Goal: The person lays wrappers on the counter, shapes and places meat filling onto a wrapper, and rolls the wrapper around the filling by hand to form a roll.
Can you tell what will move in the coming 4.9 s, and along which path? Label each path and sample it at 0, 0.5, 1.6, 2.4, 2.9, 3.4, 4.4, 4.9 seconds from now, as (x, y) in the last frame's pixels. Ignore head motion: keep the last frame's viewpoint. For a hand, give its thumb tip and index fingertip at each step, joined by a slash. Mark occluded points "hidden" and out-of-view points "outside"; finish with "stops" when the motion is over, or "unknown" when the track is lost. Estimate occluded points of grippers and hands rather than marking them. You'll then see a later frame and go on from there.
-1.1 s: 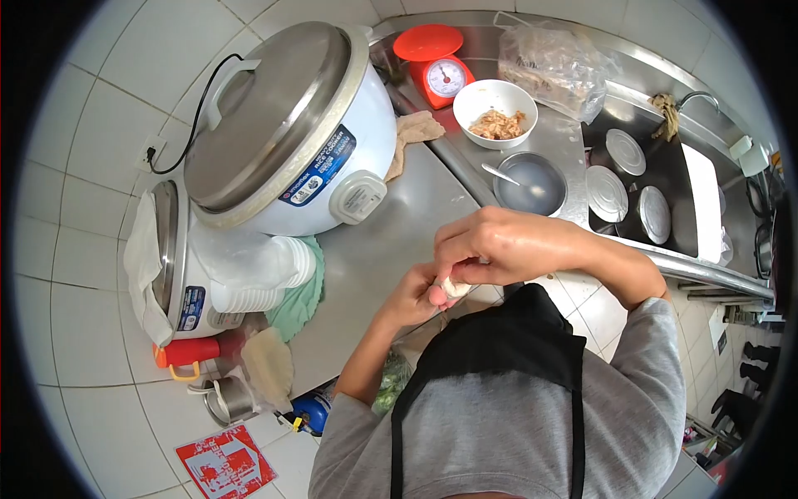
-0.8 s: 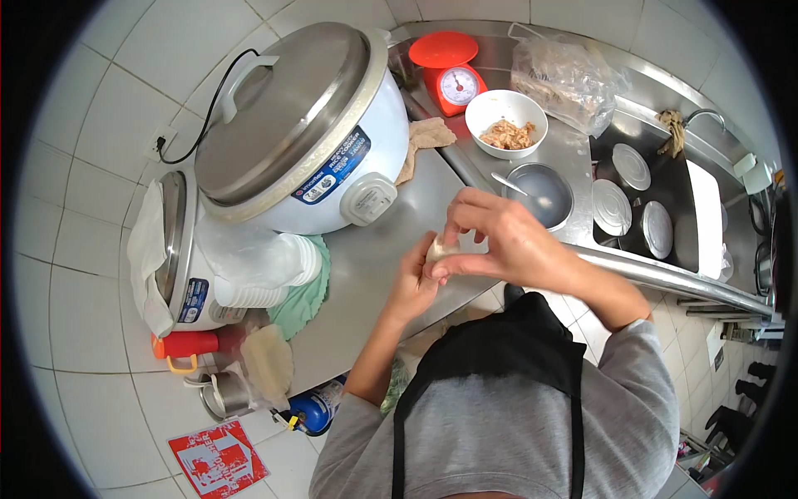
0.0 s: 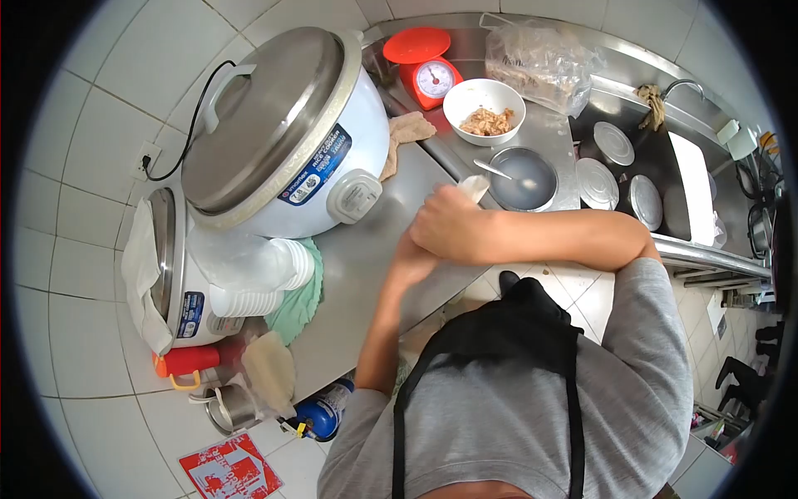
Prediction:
filled spring roll: (466, 193) (439, 212) (444, 242) (446, 254) (466, 269) (477, 280) (480, 287) (435, 272)
left hand: (457, 240)/(446, 224) (446, 228)/(451, 219) (469, 262)/(451, 226) (462, 277)/(459, 243) (474, 278)/(481, 266) (484, 287)/(484, 283) (472, 292)/(481, 275) (423, 265)/(456, 252)
right hand: (451, 243)/(442, 232) (518, 212)/(533, 213) (454, 238)/(450, 227) (461, 254)/(458, 249) (487, 264)/(481, 265) (496, 273)/(484, 273) (476, 280)/(469, 270) (449, 242)/(447, 231)

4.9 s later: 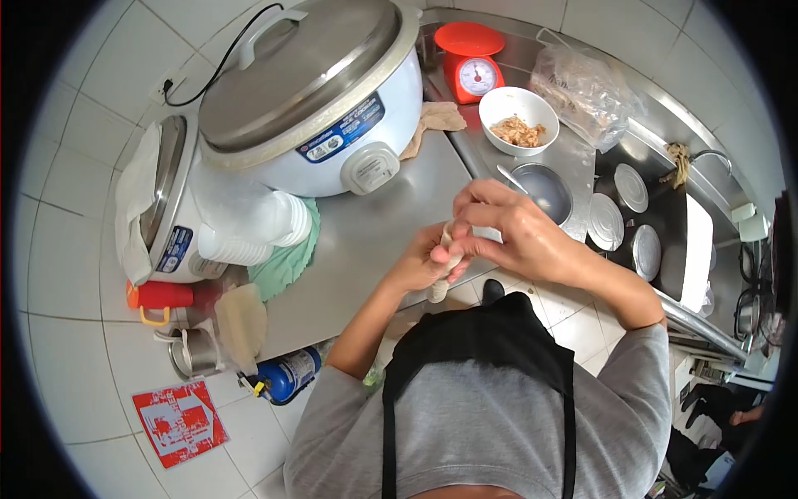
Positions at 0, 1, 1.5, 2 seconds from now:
filled spring roll: (443, 264) (420, 239) (421, 253) (416, 216)
left hand: (433, 254)/(464, 250) (395, 252)/(386, 233) (441, 254)/(428, 227) (265, 325)/(254, 320)
right hand: (466, 239)/(466, 227) (429, 255)/(428, 229) (442, 259)/(436, 231) (419, 230)/(408, 204)

